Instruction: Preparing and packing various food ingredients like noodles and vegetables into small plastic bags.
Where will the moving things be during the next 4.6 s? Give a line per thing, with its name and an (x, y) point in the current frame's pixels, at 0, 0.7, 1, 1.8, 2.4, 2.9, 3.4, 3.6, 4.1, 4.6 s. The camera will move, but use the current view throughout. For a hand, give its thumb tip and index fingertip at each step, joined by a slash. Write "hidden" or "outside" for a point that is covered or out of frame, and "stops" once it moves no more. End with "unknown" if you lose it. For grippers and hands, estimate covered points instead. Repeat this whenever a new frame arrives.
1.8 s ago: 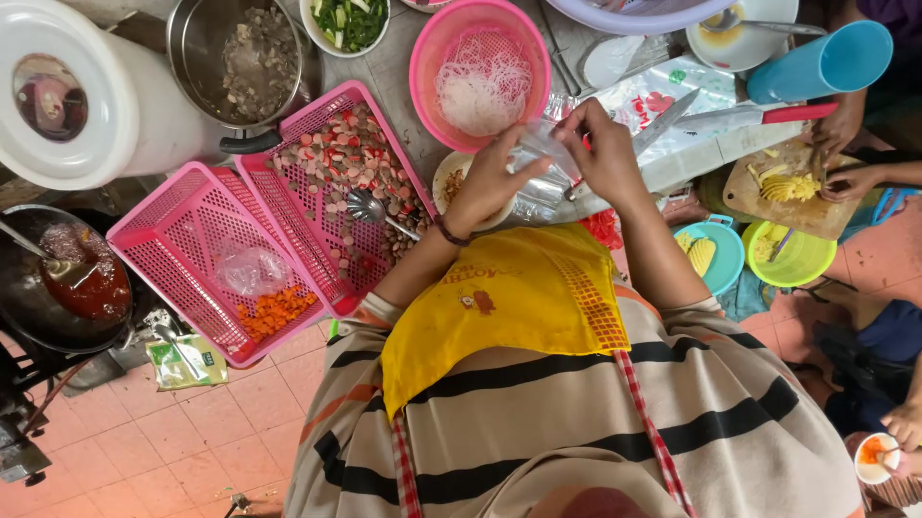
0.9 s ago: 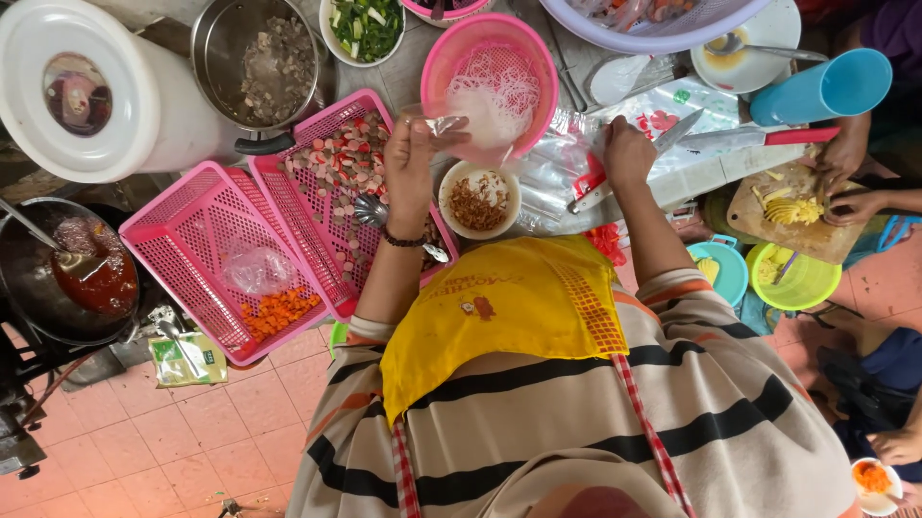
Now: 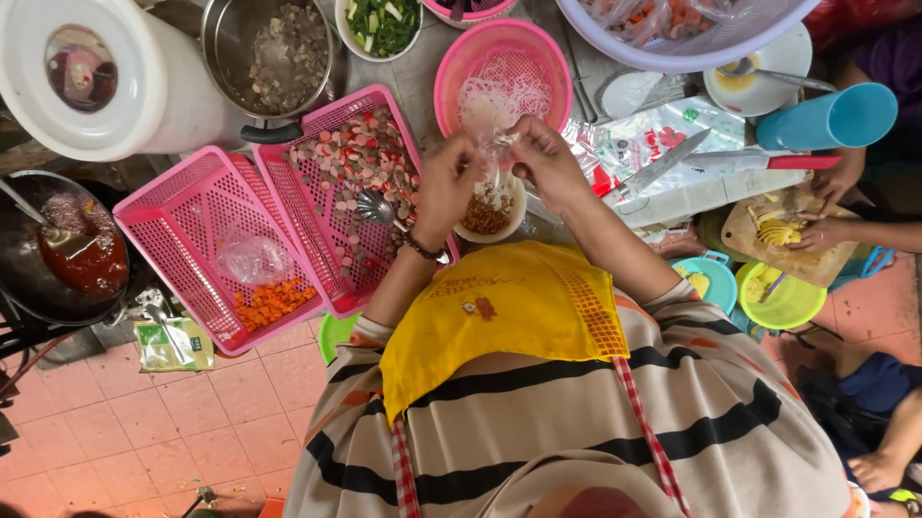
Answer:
small clear plastic bag: (491, 144) (479, 141) (466, 143) (433, 123) (464, 106) (463, 101) (450, 101) (461, 104) (469, 102) (455, 100)
clump of white glass noodles: hidden hidden hidden (483, 118) (463, 69) (466, 95) (454, 100) (464, 104) (471, 97) hidden
left hand: (494, 157)/(484, 165) (473, 147)/(459, 130) (451, 145)/(444, 136) (412, 123)/(407, 114) (459, 102)/(463, 95) (461, 117)/(452, 86) (438, 110)/(433, 81) (451, 115)/(445, 84) (466, 113)/(461, 82) (457, 115)/(456, 114)
right hand: (508, 143)/(513, 151) (486, 142)/(498, 136) (482, 148)/(483, 142) (503, 103)/(491, 99) (468, 61)/(467, 41) (477, 91)/(466, 74) (515, 95)/(519, 97) (506, 88)/(505, 82) (496, 63)/(490, 56) (485, 45)/(480, 42)

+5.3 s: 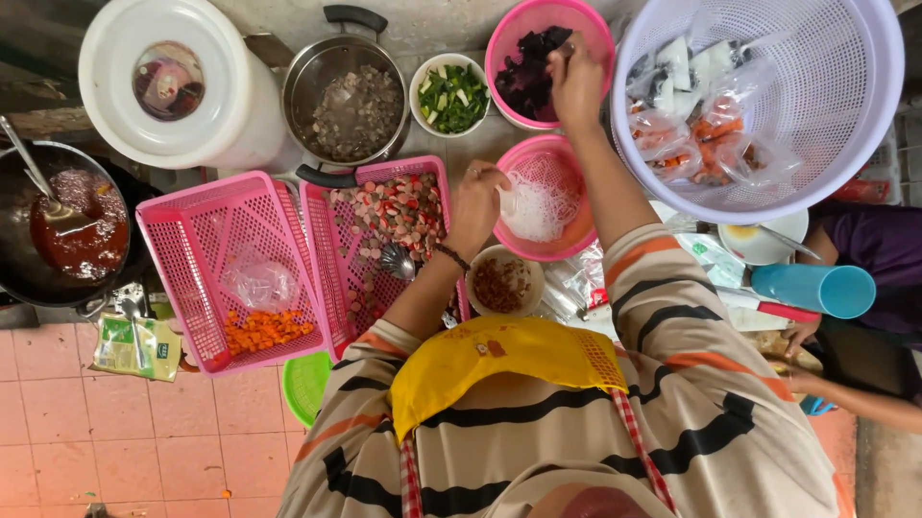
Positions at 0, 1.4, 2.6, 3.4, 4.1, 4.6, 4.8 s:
small clear plastic bag: (503, 187) (474, 101) (476, 101) (469, 112) (468, 113) (439, 133) (426, 147)
metal spoon: (562, 55) (562, 59) (561, 58) (549, 82) (537, 92) (553, 97) (541, 96)
left hand: (487, 186)/(502, 186) (468, 101)/(466, 70) (473, 110)/(469, 76) (466, 123)/(464, 94) (466, 124)/(463, 95) (436, 141)/(432, 112) (420, 154)/(413, 127)
right hand: (556, 51)/(563, 50) (593, 50)/(586, 50) (581, 42)/(574, 40) (589, 72)/(583, 68) (591, 86)/(583, 80) (575, 90)/(569, 81) (576, 96)/(571, 85)

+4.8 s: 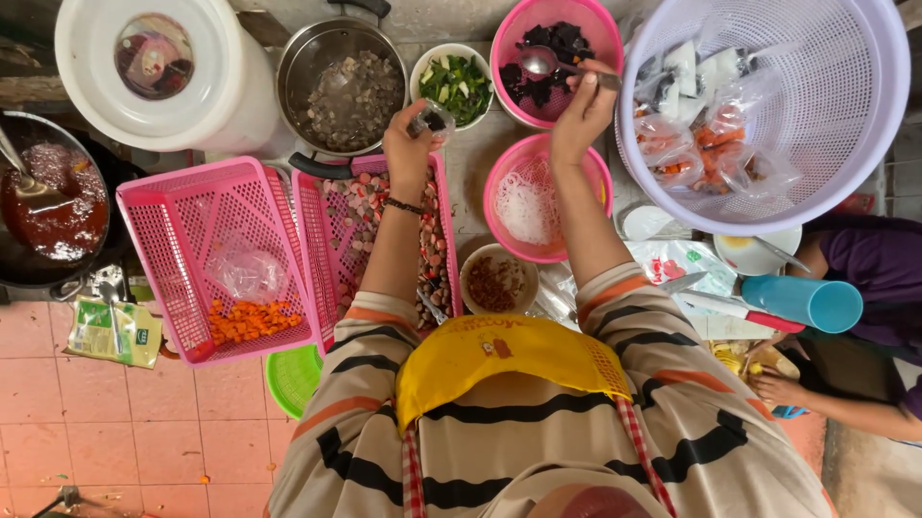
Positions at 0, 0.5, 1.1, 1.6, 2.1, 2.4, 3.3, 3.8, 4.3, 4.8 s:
small clear plastic bag: (434, 122) (473, 153) (468, 147) (466, 149) (465, 149) (464, 146) (479, 154) (490, 211) (509, 230) (529, 250)
metal spoon: (562, 66) (482, 74) (481, 82) (482, 85) (477, 94) (473, 110) (558, 92) stops
left hand: (428, 129)/(422, 101) (470, 159)/(466, 134) (464, 146)/(458, 126) (462, 145)/(456, 125) (460, 146)/(454, 125) (459, 144)/(455, 125) (463, 151)/(472, 138) (479, 205)/(474, 198) (520, 235)/(533, 230) (513, 213)/(548, 227)
right hand: (592, 74)/(587, 62) (486, 68)/(480, 65) (484, 65)/(479, 64) (489, 64)/(484, 69) (480, 79)/(476, 80) (481, 89)/(476, 91) (527, 120)/(539, 115) (499, 208)/(509, 198) (514, 208)/(513, 188) (522, 231)/(518, 215)

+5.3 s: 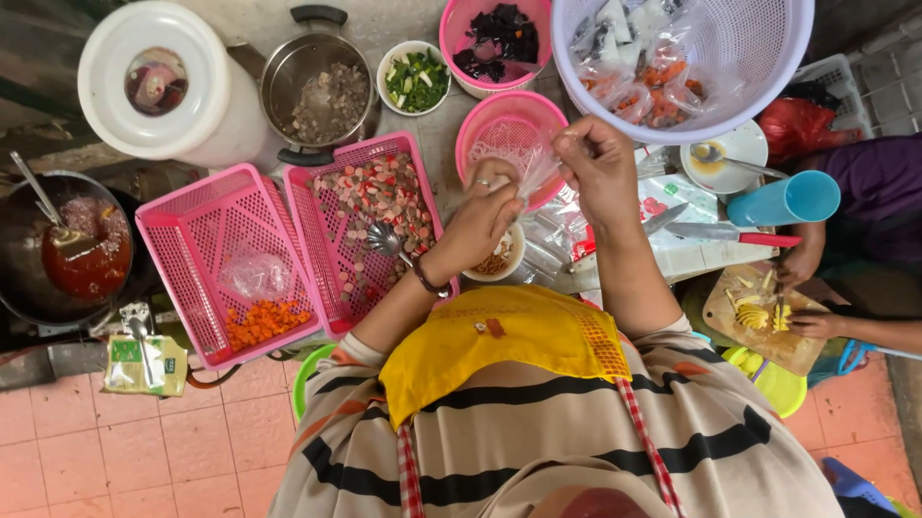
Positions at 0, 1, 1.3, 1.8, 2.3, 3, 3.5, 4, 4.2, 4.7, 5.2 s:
small clear plastic bag: (527, 176) (506, 174) (514, 177) (522, 189) (537, 205) (558, 221) (565, 239) hidden hidden hidden hidden
small clear plastic bag: hidden hidden hidden hidden hidden hidden hidden hidden (580, 216) (570, 211) (518, 228)
left hand: (524, 201)/(524, 192) (498, 169)/(496, 166) (501, 171)/(484, 149) (526, 189)/(520, 142) (529, 185)/(532, 185) (559, 211)/(560, 227) (563, 231)/(565, 245) (528, 196)/(536, 166) (526, 197)/(535, 176) (554, 208)/(553, 168) (520, 210)/(510, 209)
right hand: (561, 137)/(566, 142) (524, 166)/(529, 148) (507, 185)/(519, 156) (524, 192)/(536, 185) (540, 188)/(546, 184) (576, 171)/(586, 171) (588, 175)/(595, 177) (622, 163)/(624, 162) (588, 216)/(593, 214) (590, 209)/(585, 220) (532, 208)/(536, 178)

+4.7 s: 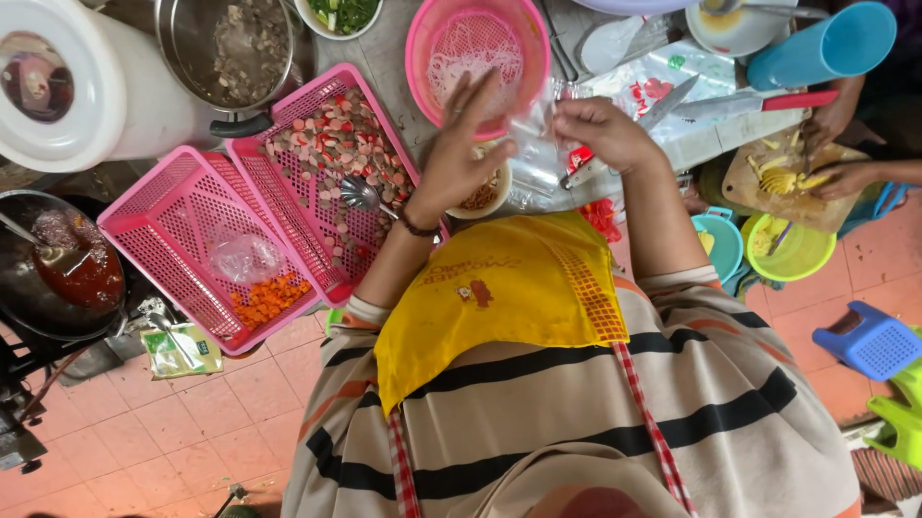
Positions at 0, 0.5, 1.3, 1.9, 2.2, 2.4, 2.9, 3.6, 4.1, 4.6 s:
small clear plastic bag: (534, 127) (473, 164) (440, 169) (436, 159) (438, 148) (444, 153) (391, 125) (402, 100) (448, 72) (431, 89)
clump of white glass noodles: hidden hidden hidden hidden hidden hidden (448, 98) (455, 89) (446, 66) (434, 89)
left hand: (505, 134)/(495, 84) (470, 143)/(459, 143) (445, 152)/(419, 147) (410, 132)/(404, 137) (436, 145)/(418, 129) (435, 143)/(423, 138) (379, 129)/(382, 114) (382, 107)/(384, 100) (439, 88)/(441, 64) (431, 103)/(423, 70)
right hand: (557, 119)/(554, 133) (485, 136)/(484, 96) (440, 131)/(451, 136) (449, 132)/(455, 141) (438, 139)/(447, 127) (448, 145)/(454, 121) (462, 102)/(445, 85) (476, 70)/(470, 51) (450, 72)/(452, 56) (456, 68)/(442, 44)

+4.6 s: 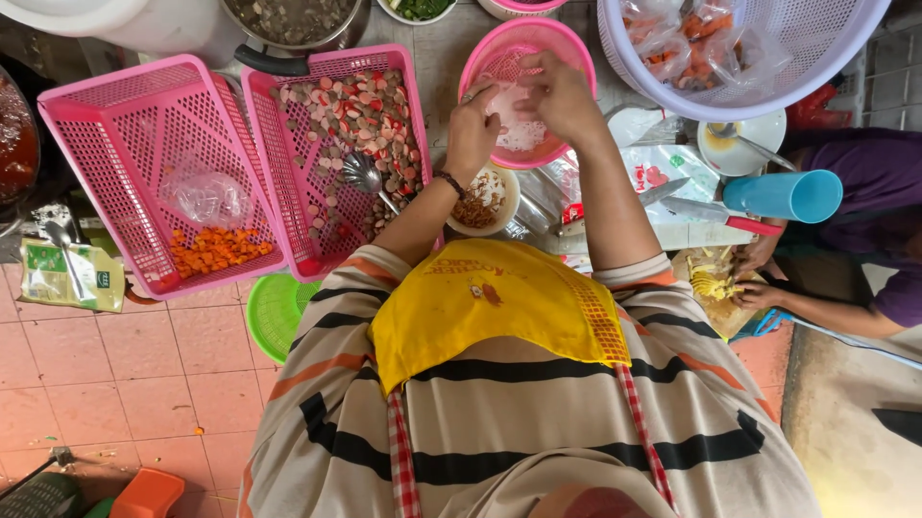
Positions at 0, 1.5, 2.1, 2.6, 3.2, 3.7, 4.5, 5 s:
small clear plastic bag: (498, 104) (443, 67) (438, 37) (449, 22) outside outside outside outside
metal spoon: hidden outside (528, 20) (530, 10) (552, 16) outside outside outside
clump of white glass noodles: (503, 105) (444, 69) (439, 39) (449, 24) outside (481, 3) (459, 6) (485, 11)
left hand: (493, 116)/(499, 84) (436, 72)/(442, 38) (431, 53)/(430, 17) (448, 35)/outside outside (471, 7)/outside (445, 8)/outside (469, 11)/outside
right hand: (534, 96)/(527, 68) outside (559, 23)/(549, 16) (573, 41)/(562, 36) (575, 67)/(573, 44) (585, 29)/(583, 8) (573, 36)/(566, 25) (593, 43)/(592, 21)

